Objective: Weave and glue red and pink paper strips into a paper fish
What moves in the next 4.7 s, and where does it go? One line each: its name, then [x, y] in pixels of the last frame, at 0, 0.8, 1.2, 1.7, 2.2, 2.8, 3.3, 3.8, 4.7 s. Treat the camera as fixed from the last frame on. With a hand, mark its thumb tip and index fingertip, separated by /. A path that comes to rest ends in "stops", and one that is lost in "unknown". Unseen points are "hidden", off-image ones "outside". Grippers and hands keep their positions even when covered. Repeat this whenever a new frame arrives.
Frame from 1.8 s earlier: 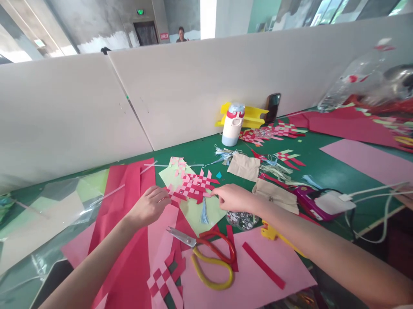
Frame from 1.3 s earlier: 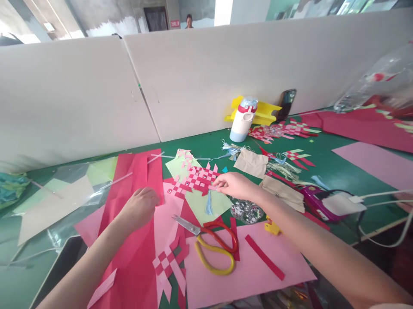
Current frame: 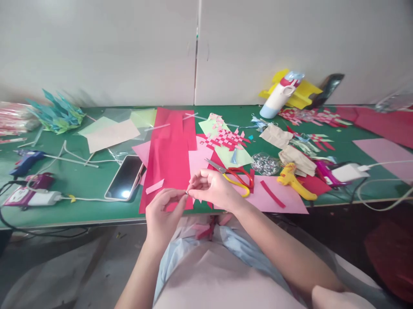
small googly eye: [187, 192] [185, 206] [185, 206] [184, 205] [186, 208] [187, 208] [186, 208] stops
left hand: [185, 197]/[184, 195] [184, 211]/[183, 207] [184, 211]/[185, 209] [185, 208]/[187, 208] [187, 210]/[186, 210] [187, 212]/[185, 209] [184, 212]/[182, 209] [184, 214]/[185, 212] [184, 215]/[184, 212]
right hand: [188, 194]/[191, 184] [186, 206]/[198, 196] [189, 206]/[198, 197] [189, 205]/[202, 203] [194, 209]/[205, 203] [192, 209]/[206, 203] [190, 210]/[207, 202] [190, 213]/[205, 203] [190, 211]/[202, 206]

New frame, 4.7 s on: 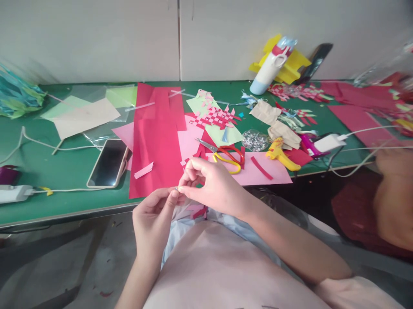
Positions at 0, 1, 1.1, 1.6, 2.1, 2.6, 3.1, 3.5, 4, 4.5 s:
small googly eye: [177, 189] [183, 201] [183, 203] [187, 204] [185, 202] [187, 201] [192, 201] [194, 199] [207, 200] [206, 189]
left hand: [177, 193]/[176, 191] [181, 210]/[185, 202] [183, 210]/[186, 203] [184, 210]/[188, 200] [184, 206]/[186, 199] [187, 206]/[188, 199] [192, 205]/[192, 201] [193, 199]/[193, 198] [193, 193]/[191, 194] [203, 185]/[202, 190]
right hand: [183, 188]/[194, 181] [189, 202]/[186, 209] [191, 201]/[188, 210] [195, 198]/[189, 208] [193, 197]/[191, 204] [192, 198]/[196, 205] [198, 192]/[200, 202] [202, 195]/[204, 200] [213, 202]/[218, 208] [210, 188]/[211, 186]

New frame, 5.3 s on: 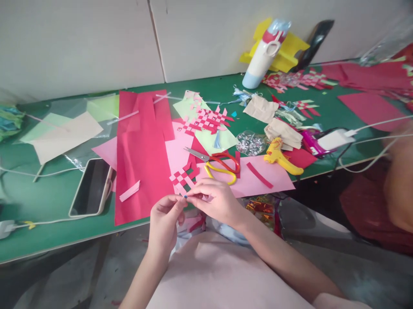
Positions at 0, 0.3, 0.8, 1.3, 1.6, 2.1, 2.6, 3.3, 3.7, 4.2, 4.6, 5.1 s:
red and pink woven paper fish: [181, 179] [181, 179] [181, 179] [181, 179] [181, 179] [181, 179] [181, 178] [166, 163] [181, 188] stops
small googly eye: [185, 197] [182, 191] [174, 183] [175, 180] [176, 179] [190, 170] [200, 171] [216, 163] [215, 171] [199, 195] [195, 196] [190, 201]
left hand: [186, 197]/[184, 203] [180, 192]/[180, 196] [172, 186]/[176, 190] [170, 187]/[175, 183] [172, 188]/[176, 184] [176, 180]/[175, 172] [174, 179]/[174, 169] [163, 166]/[163, 167] [178, 195]/[178, 188] [174, 209]/[177, 199] [177, 209]/[179, 197] [176, 207]/[178, 195]
right hand: [188, 197]/[186, 197] [185, 189]/[180, 191] [179, 182]/[176, 185] [179, 179]/[174, 180] [180, 180]/[176, 182] [196, 172]/[191, 171] [206, 174]/[202, 174] [220, 168]/[218, 168] [218, 176]/[216, 174] [205, 196]/[200, 198] [201, 196]/[197, 199] [195, 201]/[192, 204]

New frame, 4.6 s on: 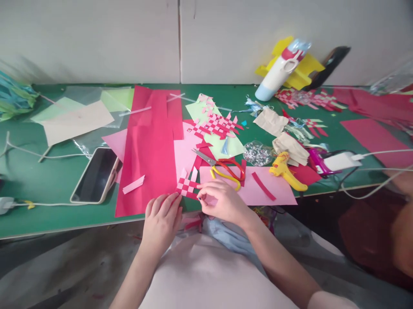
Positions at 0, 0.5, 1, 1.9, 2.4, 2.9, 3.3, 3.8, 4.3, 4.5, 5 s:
small googly eye: [199, 198] [193, 202] [198, 195] hidden hidden hidden hidden [178, 193] stops
left hand: [178, 208]/[183, 197] [178, 206]/[182, 195] [182, 209]/[185, 196] [177, 213]/[179, 201] [179, 212]/[179, 200] [177, 212]/[179, 200] [177, 214]/[180, 201] [175, 214]/[181, 206] [172, 213]/[179, 211] stops
right hand: [205, 199]/[201, 201] [198, 202]/[195, 206] [206, 195]/[201, 198] [182, 188]/[183, 192] [181, 191]/[182, 195] [181, 190]/[182, 194] [181, 191]/[182, 195] [181, 189]/[178, 190] [183, 192]/[181, 195] [182, 192]/[180, 194] [180, 191]/[178, 194]

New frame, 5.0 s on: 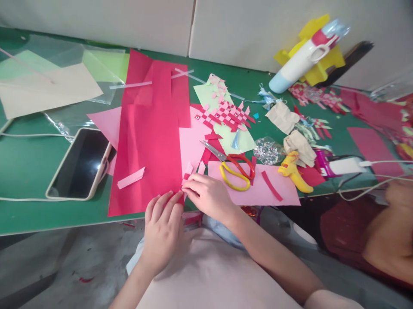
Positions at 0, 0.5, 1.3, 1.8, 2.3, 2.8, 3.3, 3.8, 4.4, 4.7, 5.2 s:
red and pink woven paper fish: [187, 179] [187, 180] [197, 180] [224, 169] [224, 183] [211, 191] [212, 190] [219, 189] [187, 183] [193, 185] [193, 185]
small googly eye: [183, 188] [184, 189] [182, 181] [192, 170] [196, 180] [187, 187] [187, 186] [183, 186] [178, 187] stops
left hand: [178, 212]/[185, 211] [175, 208]/[184, 206] [186, 188]/[181, 186] [206, 192]/[192, 178] [209, 209]/[205, 200] [187, 202]/[187, 197] [193, 195]/[192, 197] [207, 195]/[200, 195] [182, 185]/[173, 191] [173, 180]/[162, 200] [207, 183]/[195, 198]
right hand: [186, 188]/[184, 191] [187, 187]/[185, 190] [202, 188]/[205, 181] [248, 189]/[240, 186] [236, 191]/[227, 184] [222, 195]/[215, 189] [220, 195]/[214, 193] [241, 182]/[228, 192] [253, 172]/[246, 178] [265, 166]/[259, 166] [312, 174]/[308, 172]

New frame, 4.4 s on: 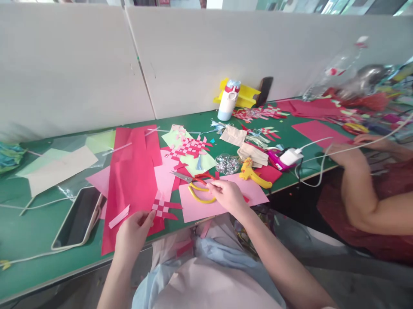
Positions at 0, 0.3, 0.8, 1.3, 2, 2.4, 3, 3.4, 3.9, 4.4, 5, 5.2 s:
yellow hot glue gun: [250, 173] [250, 173] [250, 173] [249, 172] [221, 198] [201, 204] [222, 211] [242, 207] [257, 195] [242, 193] [238, 196] [235, 195]
crumpled beige paper: [253, 154] [253, 154] [253, 154] [253, 154] [214, 177] [205, 181] [205, 184] [203, 187] [218, 138] [216, 143] stops
left hand: [156, 210]/[153, 219] [148, 209]/[141, 228] [173, 203]/[165, 218] [218, 203]/[212, 217] [182, 228]/[180, 240] [170, 218]/[169, 221] [198, 170]/[195, 172] [205, 172]/[200, 173] [213, 135]/[211, 136] [209, 143]/[205, 142] [213, 172]/[214, 172] [192, 179]/[197, 179]
right hand: [208, 185]/[207, 191] [219, 178]/[216, 179] [255, 173]/[253, 173] [254, 180]/[258, 174] [230, 207]/[225, 195] [210, 213]/[204, 200] [236, 219]/[227, 204] [255, 217]/[247, 203] [259, 205]/[257, 191] [247, 204]/[244, 192] [244, 208]/[241, 197] [240, 206]/[235, 195]

